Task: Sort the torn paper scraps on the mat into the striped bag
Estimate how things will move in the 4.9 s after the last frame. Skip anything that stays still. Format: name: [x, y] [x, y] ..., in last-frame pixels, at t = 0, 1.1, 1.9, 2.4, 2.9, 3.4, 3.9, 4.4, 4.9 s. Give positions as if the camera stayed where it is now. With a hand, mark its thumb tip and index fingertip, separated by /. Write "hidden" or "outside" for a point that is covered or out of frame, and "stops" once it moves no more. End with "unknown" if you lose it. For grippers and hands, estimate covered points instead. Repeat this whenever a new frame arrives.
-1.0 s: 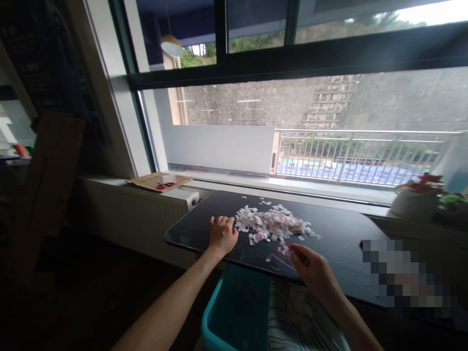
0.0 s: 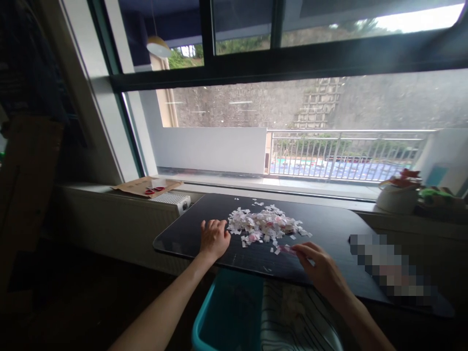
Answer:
translucent pink plastic protractor: [288, 251] [301, 278] [302, 255] [304, 271] [291, 255] [294, 260] [302, 270] [296, 254] [296, 252]
small white paper scrap: hidden [287, 247] [293, 267] [293, 278] hidden hidden hidden hidden hidden
right hand: [299, 253]/[291, 251] [318, 283]/[309, 282] [314, 259]/[307, 258] [317, 270]/[310, 269] [303, 256]/[295, 253] [302, 259]/[296, 259] [312, 269]/[306, 268] [305, 254]/[298, 254] [306, 251]/[298, 250]

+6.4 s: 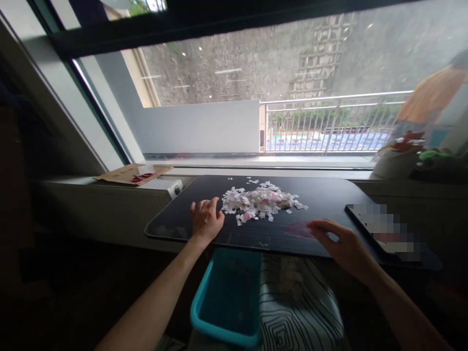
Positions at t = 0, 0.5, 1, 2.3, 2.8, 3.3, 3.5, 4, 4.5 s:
translucent pink plastic protractor: [298, 230] [292, 227] [286, 210] [292, 219] [295, 227] [306, 242] [311, 244] [301, 241] [278, 217]
small white paper scrap: hidden hidden hidden [280, 223] [286, 236] [297, 253] [298, 257] hidden hidden
right hand: [311, 231]/[305, 229] [304, 230]/[300, 225] [295, 214]/[291, 209] [302, 219]/[297, 214] [306, 224]/[303, 223] [316, 241]/[312, 235] [322, 245]/[318, 236] [311, 238]/[307, 235] [288, 215]/[282, 213]

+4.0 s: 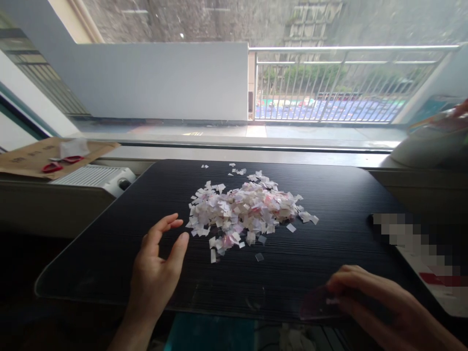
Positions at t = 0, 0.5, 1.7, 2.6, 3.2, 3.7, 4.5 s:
translucent pink plastic protractor: [320, 303] [280, 246] [270, 267] [256, 285] [254, 291] [248, 290] [276, 239]
left hand: [187, 234]/[178, 216] [187, 236]/[184, 219] [177, 236]/[178, 231] stops
right hand: [339, 299]/[331, 291] [296, 247]/[286, 239] [285, 270]/[276, 253] [271, 283]/[260, 266] [272, 287]/[259, 273] [260, 295]/[248, 279] [288, 245]/[282, 228]

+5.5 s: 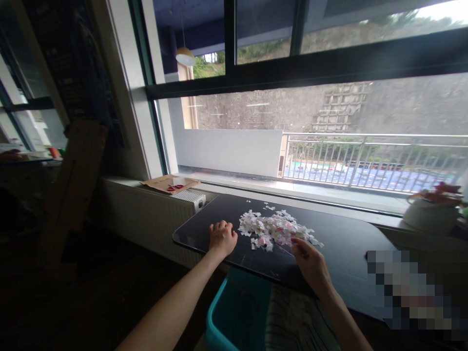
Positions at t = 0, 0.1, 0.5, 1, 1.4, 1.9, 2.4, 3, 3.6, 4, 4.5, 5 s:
translucent pink plastic protractor: [288, 246] [283, 243] [287, 246] [295, 252] [290, 251] [279, 253] [279, 254] [280, 251] [274, 253] [286, 254] [273, 259] [281, 265]
small white paper scrap: hidden hidden hidden hidden hidden hidden hidden hidden hidden [264, 258] [262, 258] [254, 270]
right hand: [295, 246]/[289, 240] [291, 246]/[285, 240] [296, 248]/[290, 240] [304, 249]/[300, 245] [297, 251]/[293, 245] [288, 253]/[282, 248] [288, 254]/[282, 249] [287, 250]/[283, 244] [283, 254]/[276, 249] [296, 255]/[292, 249] [282, 262]/[275, 257] [293, 268]/[287, 263]

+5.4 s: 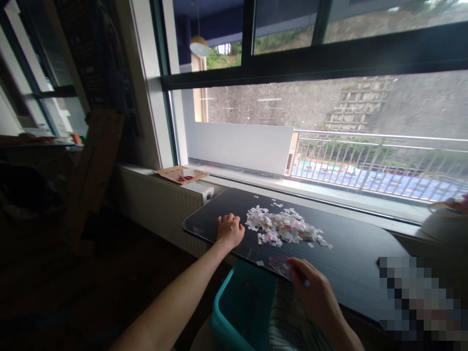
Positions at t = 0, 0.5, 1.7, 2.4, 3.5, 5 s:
translucent pink plastic protractor: [280, 264] [276, 264] [277, 266] [288, 250] [285, 257] [296, 262]
right hand: [292, 268]/[286, 263] [288, 267]/[281, 263] [289, 271]/[282, 266] [296, 251]/[292, 245] [295, 256]/[290, 251] [309, 263]/[303, 257]

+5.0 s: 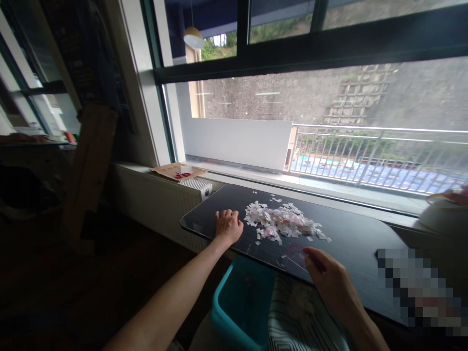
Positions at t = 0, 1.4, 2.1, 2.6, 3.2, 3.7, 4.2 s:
translucent pink plastic protractor: [295, 256] [318, 298] [339, 311] [275, 247] [263, 244] [255, 255] [290, 237]
left hand: [239, 220]/[239, 218] [239, 220]/[239, 218] [240, 220]/[239, 218] [239, 220]/[239, 219] [240, 221]/[240, 220] [240, 220]/[240, 219] [247, 229]/[249, 227]
right hand: [308, 257]/[301, 252] [336, 303]/[326, 295] [357, 318]/[346, 306] [288, 250]/[282, 246] [273, 246]/[266, 244] [267, 256]/[258, 255] [299, 241]/[294, 235]

